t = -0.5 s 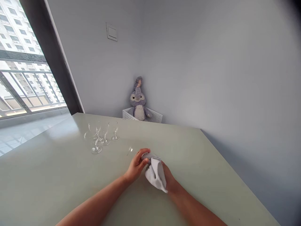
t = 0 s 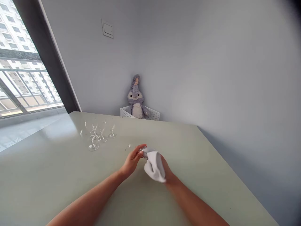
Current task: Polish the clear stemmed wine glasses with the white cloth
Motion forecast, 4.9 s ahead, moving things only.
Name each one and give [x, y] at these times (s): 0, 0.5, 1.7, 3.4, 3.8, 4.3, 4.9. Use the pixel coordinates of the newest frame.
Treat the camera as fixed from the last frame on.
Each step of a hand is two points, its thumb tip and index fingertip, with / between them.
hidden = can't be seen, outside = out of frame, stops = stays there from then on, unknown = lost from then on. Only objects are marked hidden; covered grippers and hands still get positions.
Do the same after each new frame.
white cloth: [154, 166] [150, 167] [141, 174] [150, 166] [153, 165] [162, 146] [153, 161]
clear stemmed wine glass: [139, 151] [138, 151] [140, 155] [143, 152] [145, 155] [143, 150] [148, 158]
left hand: [143, 150]/[146, 146] [143, 150]/[146, 146] [140, 148]/[145, 150] [140, 153]/[145, 148] [142, 159]/[146, 153] [140, 154]/[146, 152] [145, 163]/[148, 163]
right hand: [149, 155]/[147, 156] [147, 157]/[143, 157] [142, 164]/[140, 162] [149, 157]/[147, 156] [152, 162]/[150, 165] [165, 148]/[161, 141] [151, 154]/[151, 157]

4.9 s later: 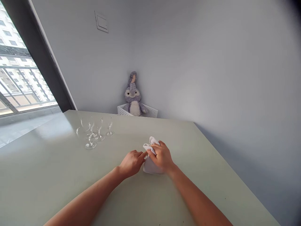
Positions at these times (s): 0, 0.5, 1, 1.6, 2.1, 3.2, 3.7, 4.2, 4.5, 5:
white cloth: [151, 157] [155, 155] [143, 161] [144, 169] [146, 154] [137, 176] [137, 176] [137, 176] [137, 176] [141, 157]
clear stemmed wine glass: [146, 154] [147, 147] [153, 145] [139, 149] [137, 149] [167, 134] [185, 132] stops
clear stemmed wine glass: [109, 127] [109, 127] [109, 127] [109, 127] [109, 127] [109, 127] [109, 127] [109, 127] [113, 129] [119, 132]
left hand: [144, 159]/[147, 159] [144, 154]/[147, 146] unknown
right hand: [149, 150]/[149, 153] [162, 141]/[153, 149] [148, 149]/[146, 149] [143, 158]/[141, 156] [149, 153]/[145, 145] [162, 135]/[161, 135] [181, 135]/[180, 138] [180, 138]/[182, 138] [137, 157]/[134, 149] [144, 146]/[146, 146]

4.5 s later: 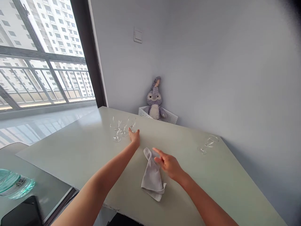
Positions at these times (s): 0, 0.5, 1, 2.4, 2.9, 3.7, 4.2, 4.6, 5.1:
white cloth: [153, 175] [158, 159] [167, 148] [169, 156] [174, 155] [175, 165] [171, 157] [181, 154] [167, 145]
clear stemmed wine glass: [136, 127] [142, 132] [152, 140] [164, 145] [169, 145] [167, 155] [165, 148] [167, 155] [164, 152]
right hand: [156, 158]/[153, 149] [163, 149]/[165, 150] [171, 147]/[171, 145] [169, 151]/[167, 153] [173, 152]/[171, 154] [176, 169]/[172, 165] [171, 156]/[167, 155] [188, 157]/[184, 162] [166, 152]/[164, 155]

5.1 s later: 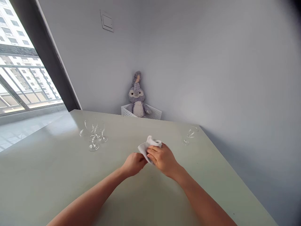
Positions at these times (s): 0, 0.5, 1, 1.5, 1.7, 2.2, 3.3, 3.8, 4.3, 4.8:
white cloth: [149, 148] [152, 147] [150, 158] [146, 167] [143, 166] [140, 156] [151, 170] stops
clear stemmed wine glass: [147, 155] [149, 150] [147, 149] [142, 151] [140, 151] hidden [136, 153] [142, 157] [178, 136] [180, 136]
left hand: [147, 160]/[142, 167] [148, 155]/[147, 160] [147, 158]/[142, 157] [142, 153]/[147, 147] [144, 151]/[144, 147] unknown
right hand: [150, 154]/[148, 158] [158, 144]/[155, 146] [150, 152]/[147, 155] [150, 157]/[147, 163] [147, 155]/[147, 162] [143, 166]/[138, 160] [144, 158]/[144, 148] [142, 155]/[142, 156] [171, 140]/[173, 147] [176, 139]/[176, 143]

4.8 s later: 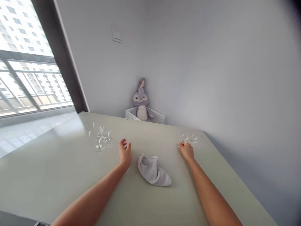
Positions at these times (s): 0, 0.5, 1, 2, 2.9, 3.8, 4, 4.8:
white cloth: [153, 171] [153, 171] [150, 165] [148, 157] [161, 172] [160, 173] [161, 166] [158, 157]
clear stemmed wine glass: [108, 135] [108, 137] [115, 135] [144, 151] [151, 175] [151, 175] [154, 160] [150, 165]
left hand: [129, 143]/[126, 140] [115, 138]/[105, 137] [119, 138]/[116, 135] [146, 154]/[145, 151] [150, 169]/[152, 185] [148, 171]/[148, 186] [152, 164]/[154, 164] [147, 169]/[152, 175]
right hand: [179, 144]/[179, 147] [172, 155]/[171, 155] [144, 171]/[144, 172] [155, 160]/[149, 154] [165, 185]/[164, 186] [164, 182]/[163, 186] [161, 163]/[160, 167] [163, 166]/[157, 168]

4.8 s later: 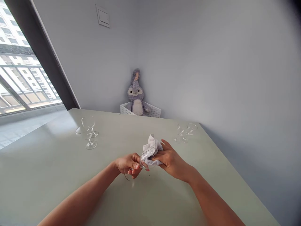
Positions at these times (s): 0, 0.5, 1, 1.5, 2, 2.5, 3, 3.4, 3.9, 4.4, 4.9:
white cloth: [152, 152] [165, 138] [144, 146] [151, 152] [155, 162] [148, 154] [146, 163] [147, 168] [147, 165] [147, 153] [156, 149]
clear stemmed wine glass: [142, 162] [139, 141] [142, 148] [146, 155] [147, 154] [147, 151] [151, 149] [143, 154] [142, 152] [141, 152] [139, 148]
left hand: [139, 166]/[146, 171] [139, 146]/[144, 148] unknown
right hand: [157, 162]/[150, 164] [172, 136]/[166, 137] [146, 161]/[140, 151] [147, 162]/[148, 149] [155, 153]/[150, 151] [152, 154]/[146, 152] [149, 159]/[146, 159] [145, 163]/[146, 167] [147, 164]/[145, 164] [151, 156]/[148, 154] [157, 147]/[155, 150]

